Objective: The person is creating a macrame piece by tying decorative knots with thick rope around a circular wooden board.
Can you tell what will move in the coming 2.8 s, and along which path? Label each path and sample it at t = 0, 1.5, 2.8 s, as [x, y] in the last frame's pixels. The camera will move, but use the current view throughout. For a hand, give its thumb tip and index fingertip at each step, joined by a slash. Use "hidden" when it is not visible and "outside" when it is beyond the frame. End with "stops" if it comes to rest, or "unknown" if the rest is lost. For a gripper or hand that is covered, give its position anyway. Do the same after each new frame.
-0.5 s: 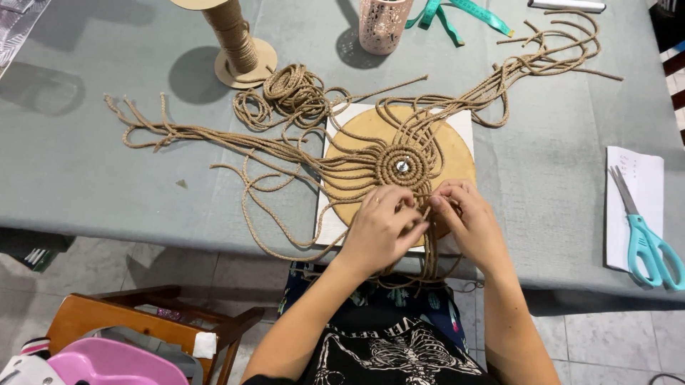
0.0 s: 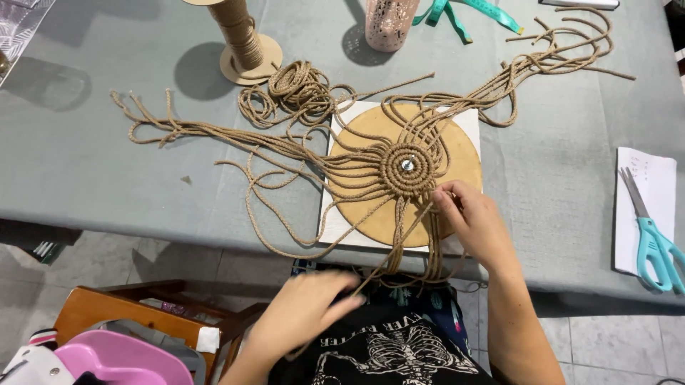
tan macrame rope strand: [385, 262] [416, 206] [416, 203]
left hand: [363, 299]/[353, 290] [412, 210]/[407, 202] [414, 216]/[408, 213]
right hand: [437, 194]/[434, 201] [428, 194]/[435, 184] [425, 193]/[430, 188]

